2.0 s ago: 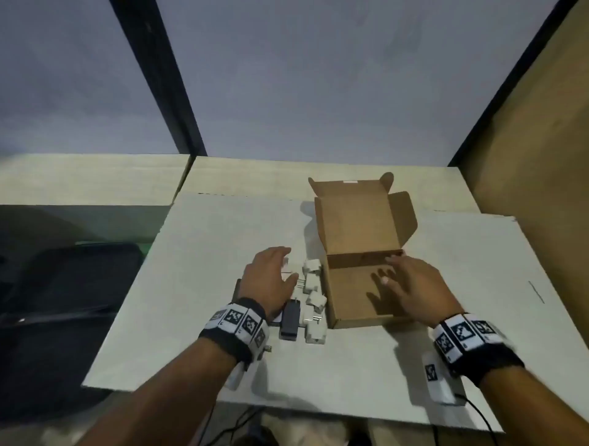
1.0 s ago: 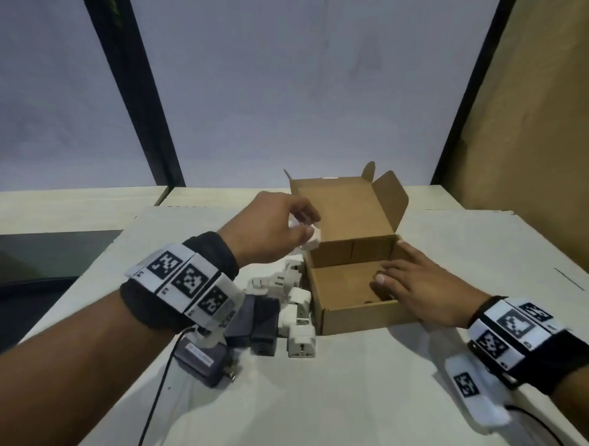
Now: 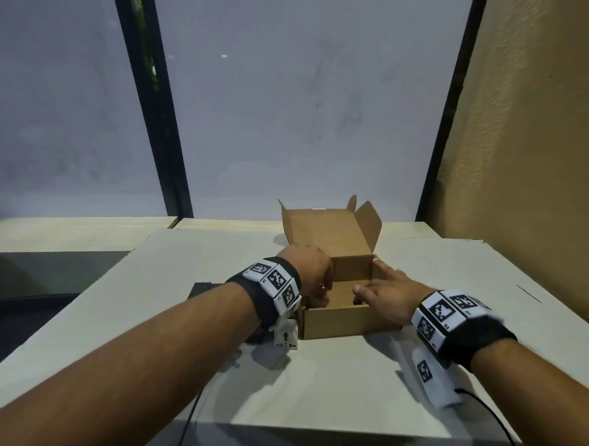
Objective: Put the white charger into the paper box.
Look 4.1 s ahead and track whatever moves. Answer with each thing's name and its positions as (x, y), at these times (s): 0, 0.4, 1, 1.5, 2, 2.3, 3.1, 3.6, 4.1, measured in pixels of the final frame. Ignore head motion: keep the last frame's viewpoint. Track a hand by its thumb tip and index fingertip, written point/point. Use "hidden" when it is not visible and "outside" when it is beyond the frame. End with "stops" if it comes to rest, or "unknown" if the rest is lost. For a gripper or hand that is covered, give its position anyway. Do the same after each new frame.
white charger: hidden hidden hidden (283, 275) (297, 252) (314, 264) (330, 300) (331, 299) (333, 297)
left hand: (327, 296)/(328, 286) (319, 272)/(320, 267) (288, 281)/(288, 277) (282, 279)/(288, 268) (294, 226)/(303, 236) (327, 270)/(326, 263) (324, 295)/(331, 291) (336, 304)/(356, 297) (337, 298)/(353, 279)
right hand: (355, 282)/(356, 300) (353, 285)/(359, 264) (352, 294)/(377, 263) (348, 296)/(374, 263) (346, 295)/(372, 262) (347, 296)/(369, 263) (344, 295)/(370, 262) (346, 295)/(378, 260) (344, 296)/(371, 263)

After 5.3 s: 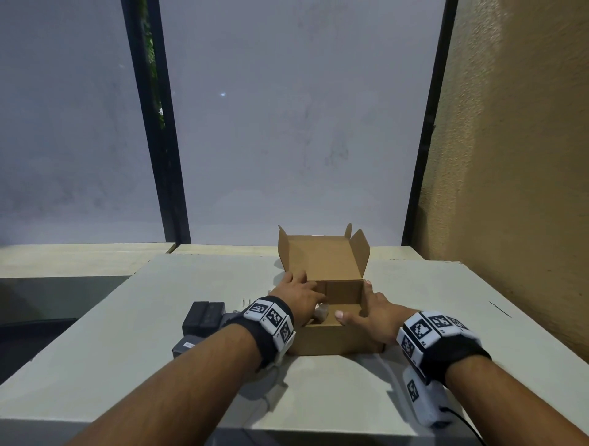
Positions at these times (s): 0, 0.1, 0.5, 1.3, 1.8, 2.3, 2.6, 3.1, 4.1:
white charger: (276, 294) (276, 294) (276, 294) (276, 294) (276, 294) (276, 294) (276, 294) (276, 293) (328, 309)
left hand: (318, 314)/(327, 293) (320, 312)/(330, 287) (319, 314)/(331, 291) (321, 311)/(324, 288) (319, 312)/(322, 294) (268, 251)/(277, 241) (284, 289)/(290, 277) (277, 303)/(272, 289) (323, 313)/(332, 302)

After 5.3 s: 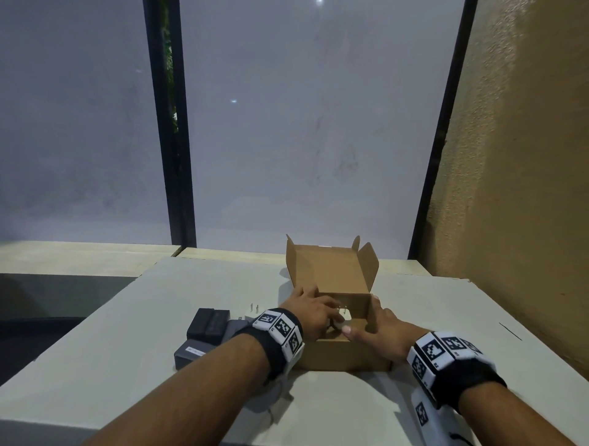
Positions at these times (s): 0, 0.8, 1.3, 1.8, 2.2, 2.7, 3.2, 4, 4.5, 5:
white charger: (281, 327) (281, 327) (281, 327) (284, 305) (287, 287) (337, 299) (358, 306) (369, 315) (368, 325) (367, 324)
left hand: (331, 330)/(342, 314) (330, 322)/(336, 301) (277, 326)/(281, 318) (296, 331)/(280, 326) (290, 286)/(286, 278) (342, 314)/(343, 287) (351, 315)/(365, 295) (360, 316)/(359, 305) (358, 321)/(358, 308) (341, 327)/(358, 321)

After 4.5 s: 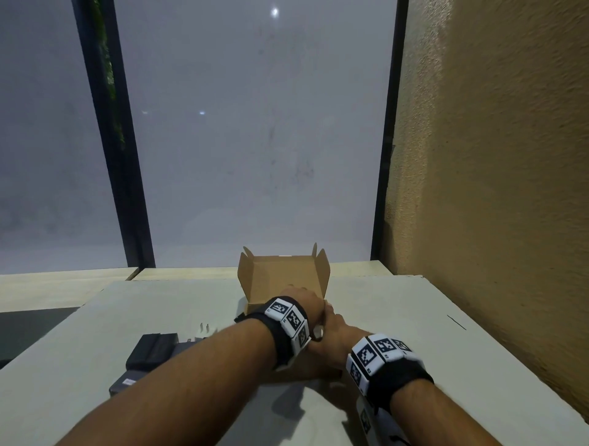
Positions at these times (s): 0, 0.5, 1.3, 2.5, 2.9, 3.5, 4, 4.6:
left hand: (309, 329)/(310, 316) (292, 338)/(311, 329) (293, 342)/(312, 330) (278, 309)/(297, 298) (198, 332)/(203, 319) (209, 332)/(218, 319) (219, 327)/(223, 316) (205, 335)/(217, 322)
right hand: (296, 337)/(326, 298) (293, 339)/(322, 303) (289, 340)/(322, 302) (286, 340)/(315, 304) stops

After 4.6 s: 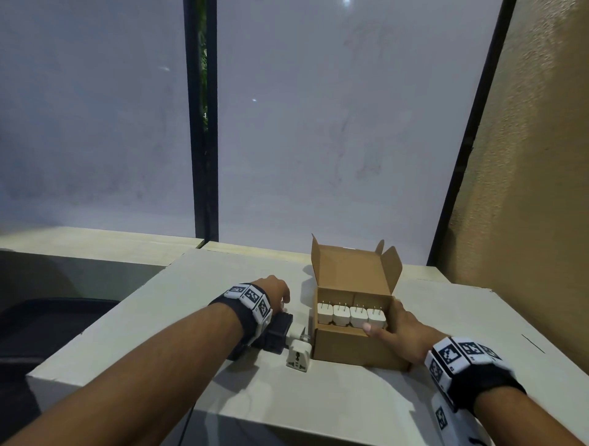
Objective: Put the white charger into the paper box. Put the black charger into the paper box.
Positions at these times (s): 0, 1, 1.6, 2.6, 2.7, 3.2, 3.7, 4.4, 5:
black charger: (278, 332) (286, 313) (320, 285) (329, 318) (330, 319) (328, 321) stops
left hand: (277, 308)/(286, 299) (282, 334)/(294, 300) (320, 308)/(328, 267) (325, 329)/(328, 314) (329, 329)/(327, 312) (335, 325)/(331, 317) (252, 302)/(244, 294) (231, 313)/(244, 301) (228, 321)/(235, 274)

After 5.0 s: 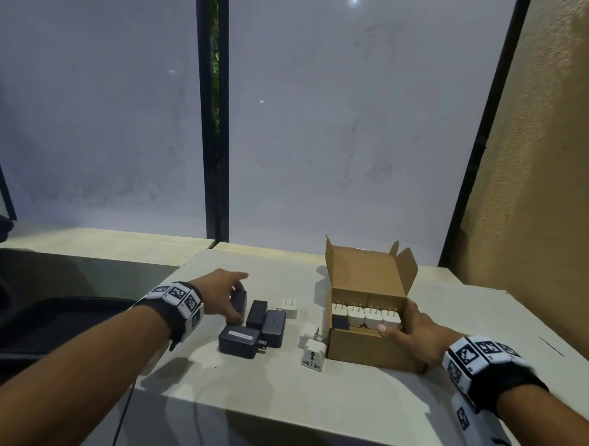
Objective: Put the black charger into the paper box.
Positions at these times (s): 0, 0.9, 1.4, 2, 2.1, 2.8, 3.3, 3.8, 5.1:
black charger: (238, 302) (360, 310) (355, 316) (355, 317) (355, 319) (355, 324) (355, 324) (355, 324) hidden
black charger with white label: (238, 341) hidden hidden hidden hidden (238, 342) (239, 347) (281, 304) (372, 301)
left hand: (242, 320)/(247, 274) (368, 331)/(364, 303) (352, 326)/(357, 311) (355, 328)/(355, 321) (357, 329)/(355, 325) (240, 345)/(253, 320) (232, 360)/(246, 328) (272, 321)/(298, 294) (379, 314)/(381, 287)

